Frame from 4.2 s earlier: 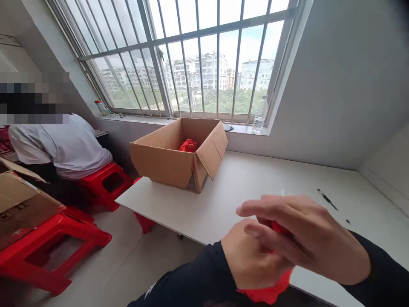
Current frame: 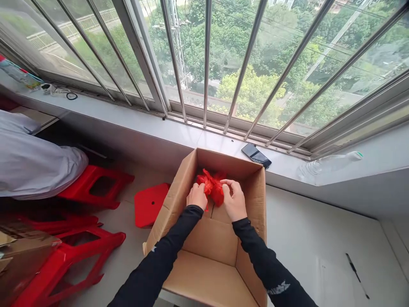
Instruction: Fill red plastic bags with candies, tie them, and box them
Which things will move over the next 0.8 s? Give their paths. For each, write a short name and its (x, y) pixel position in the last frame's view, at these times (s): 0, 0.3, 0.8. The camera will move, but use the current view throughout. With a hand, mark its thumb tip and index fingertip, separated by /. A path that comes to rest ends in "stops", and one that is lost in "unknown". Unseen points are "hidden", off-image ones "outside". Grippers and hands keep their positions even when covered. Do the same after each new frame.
red plastic candy bag: (204, 185) (212, 212) (197, 222)
left hand: (208, 192)/(205, 187) (210, 217)/(210, 208) (204, 223)/(204, 214)
right hand: (224, 185)/(221, 183) (207, 194)/(209, 199) (201, 212)/(208, 218)

